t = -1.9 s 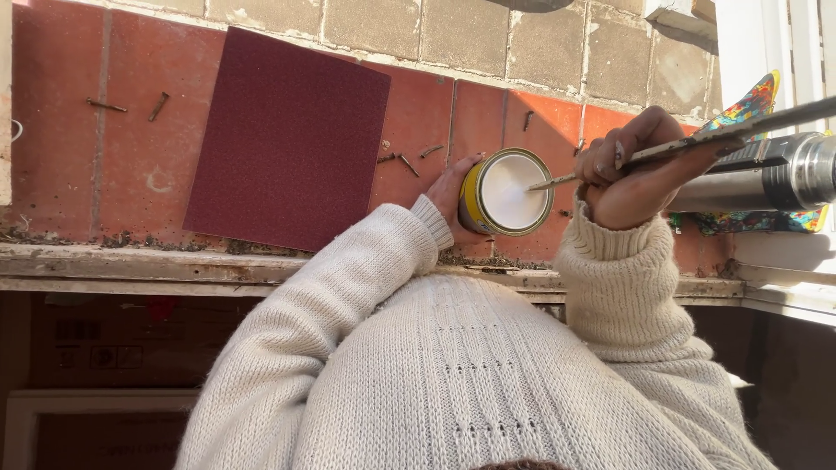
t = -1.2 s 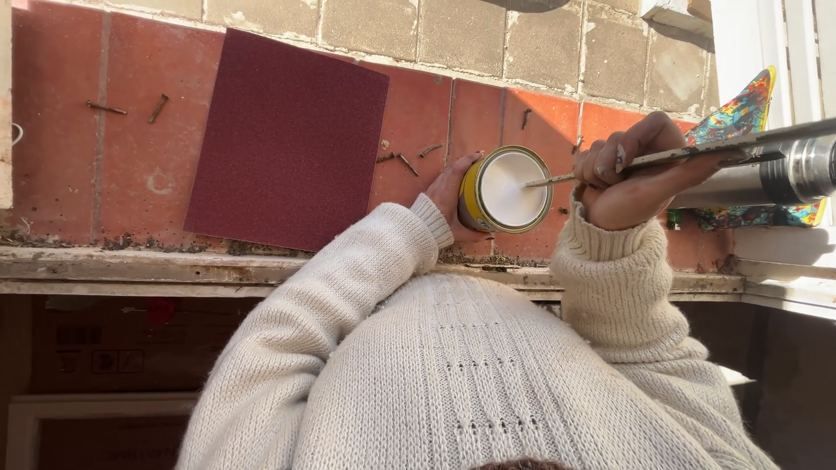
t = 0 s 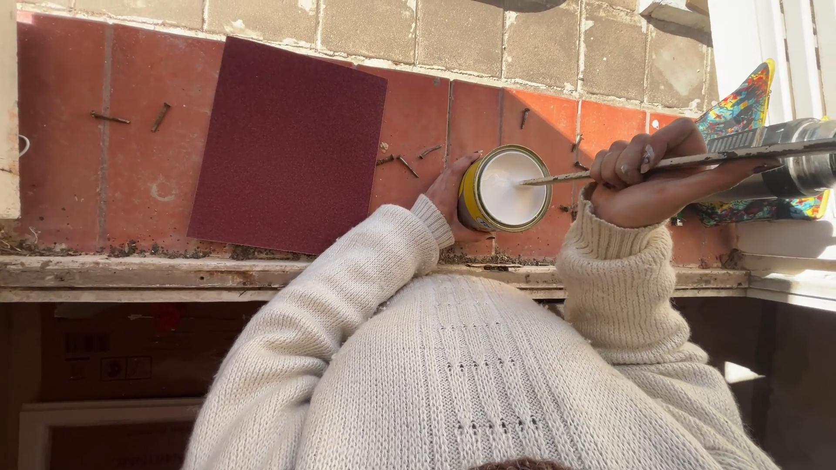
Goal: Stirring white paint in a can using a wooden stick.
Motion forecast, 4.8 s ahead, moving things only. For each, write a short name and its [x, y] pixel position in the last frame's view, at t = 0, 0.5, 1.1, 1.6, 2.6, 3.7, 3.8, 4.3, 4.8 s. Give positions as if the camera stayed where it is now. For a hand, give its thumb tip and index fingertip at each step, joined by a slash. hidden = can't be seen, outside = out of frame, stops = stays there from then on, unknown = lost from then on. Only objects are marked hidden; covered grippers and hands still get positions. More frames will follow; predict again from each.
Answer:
yellow can of white paint: [506, 189] [505, 189] [506, 191] [517, 199] [595, 382] outside outside outside outside
long wooden stirring stick: [682, 162] [690, 179] [698, 178] [726, 195] outside outside outside outside outside
left hand: [487, 236]/[479, 152] [487, 237]/[477, 149] [497, 237]/[488, 150] [508, 242]/[499, 155] [548, 407]/[612, 332] outside outside outside outside
right hand: [753, 187]/[660, 171] [745, 208]/[657, 181] [752, 206]/[661, 181] [776, 220]/[675, 195] outside outside outside outside outside

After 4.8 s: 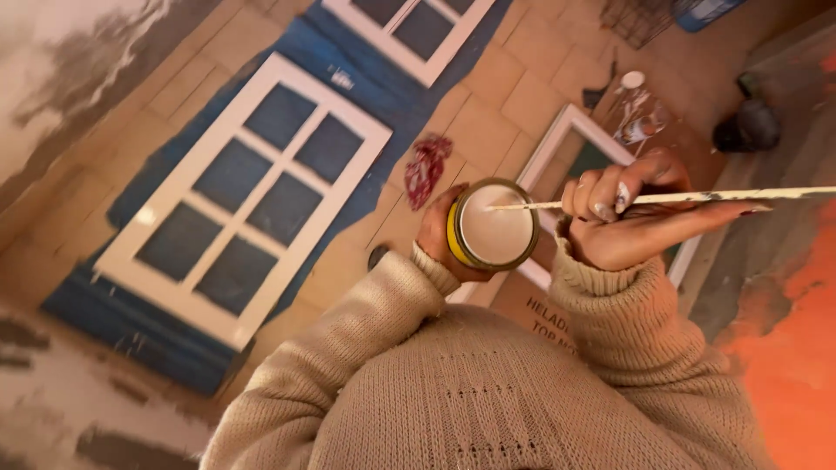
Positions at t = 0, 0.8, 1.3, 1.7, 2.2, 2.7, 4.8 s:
yellow can of white paint: [492, 225] [617, 83] outside outside outside outside outside
long wooden stirring stick: [669, 198] outside outside outside outside outside hidden
left hand: [505, 260]/[473, 186] [603, 65]/[615, 54] outside outside outside outside outside
right hand: [737, 229]/[628, 208] outside outside outside outside outside unknown

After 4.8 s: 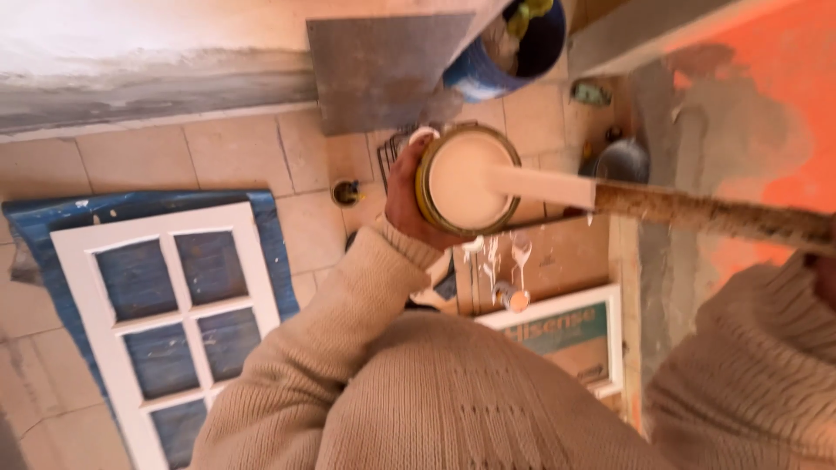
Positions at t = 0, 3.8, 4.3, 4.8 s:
yellow can of white paint: [468, 180] outside [574, 465] [570, 433]
left hand: [496, 208]/[432, 140] outside/[573, 433] outside/[552, 414] [550, 462]/[552, 397]

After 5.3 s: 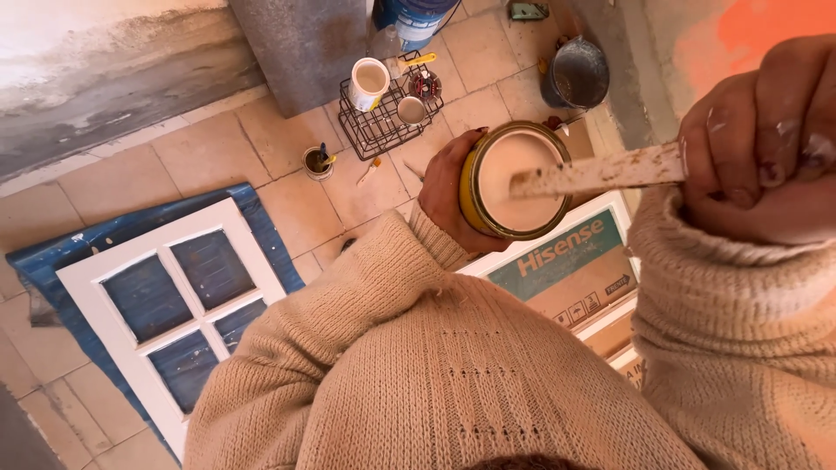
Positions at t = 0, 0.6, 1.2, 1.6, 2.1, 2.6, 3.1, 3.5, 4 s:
yellow can of white paint: [516, 181] [514, 175] [522, 175] [524, 183] [524, 186] [526, 186] [529, 189] stops
long wooden stirring stick: [679, 162] [677, 156] [677, 148] [681, 165] [697, 157] [704, 160] [714, 165] [711, 165] [700, 185]
left hand: [511, 236]/[482, 135] [510, 228]/[480, 130] [516, 233]/[484, 126] [520, 231]/[491, 133] [516, 241]/[494, 137] [517, 238]/[495, 133] [517, 244]/[501, 139] [516, 246]/[500, 141] [515, 247]/[508, 143]
right hand: [713, 209]/[813, 150] [701, 214]/[800, 129] [697, 158]/[781, 164] [720, 189]/[788, 145] [694, 189]/[805, 134] [816, 144]/[784, 181] outside/[779, 183] outside/[783, 176] [776, 173]/[786, 185]

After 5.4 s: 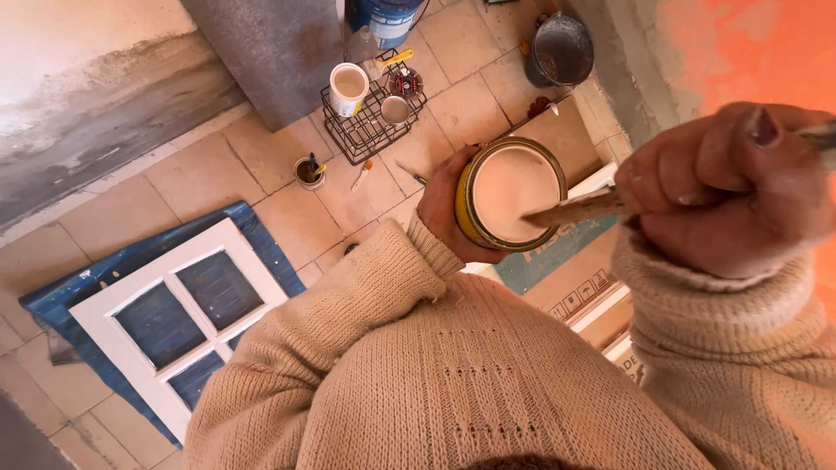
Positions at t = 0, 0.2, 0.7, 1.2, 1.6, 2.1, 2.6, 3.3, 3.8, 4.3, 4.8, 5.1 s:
yellow can of white paint: [512, 195] [509, 196] [512, 195] [512, 198] [505, 193] [502, 191] [494, 188] [499, 191] [495, 186] [498, 184] [496, 186] [491, 186]
long wooden stirring stick: [679, 185] [673, 173] [685, 166] [687, 157] [670, 158] [661, 145] [653, 141] [652, 159] [663, 141] [656, 161] [639, 185] [642, 165]
left hand: [508, 246]/[481, 147] [506, 248]/[483, 151] [511, 244]/[484, 147] [513, 246]/[479, 149] [505, 246]/[488, 151] [501, 241]/[484, 147] [494, 236]/[479, 145] [499, 240]/[474, 141] [494, 235]/[471, 139] [493, 237]/[464, 137] [490, 238]/[462, 139] [487, 237]/[456, 140]
right hand: [758, 129]/[754, 189] [757, 121]/[721, 173] [756, 126]/[734, 176] [762, 102]/[740, 163] [751, 105]/[715, 166] [726, 91]/[710, 150] [739, 94]/[700, 154] [725, 145]/[715, 136] [714, 102]/[703, 161] [733, 102]/[725, 171] [667, 150]/[698, 179] [724, 131]/[706, 163]

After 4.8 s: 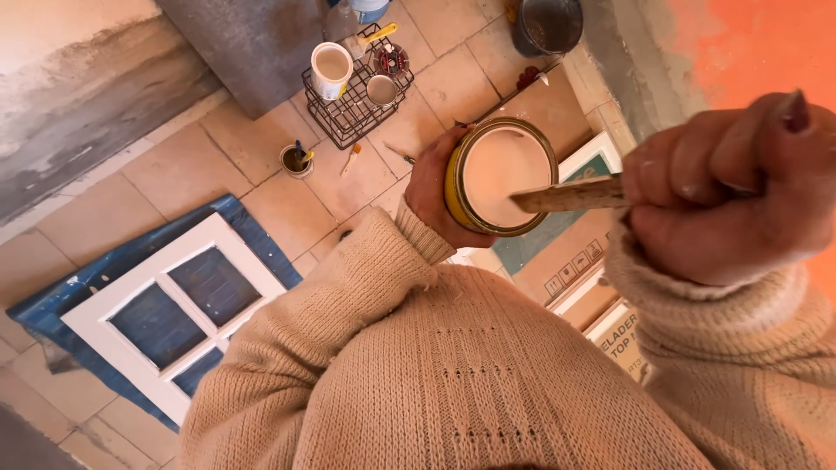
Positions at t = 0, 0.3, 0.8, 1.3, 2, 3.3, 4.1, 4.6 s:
yellow can of white paint: [502, 178] [497, 178] [506, 190] [508, 198] [523, 192] [477, 149] [419, 159] [402, 161]
long wooden stirring stick: [673, 187] [678, 166] [682, 216] [698, 229] [771, 216] [587, 112] [453, 153] [451, 154]
left hand: [497, 230]/[465, 131] [494, 230]/[459, 132] [495, 243]/[472, 141] [499, 248]/[477, 149] [525, 236]/[489, 145] [481, 181]/[452, 120] [418, 181]/[408, 140] [414, 169]/[391, 149]
right hand: [704, 149]/[739, 180] [772, 131]/[748, 163] [781, 186]/[736, 231] [755, 205]/[724, 249] [814, 206]/[789, 217] [588, 88]/[588, 120] [461, 144]/[463, 158] [440, 144]/[435, 158]

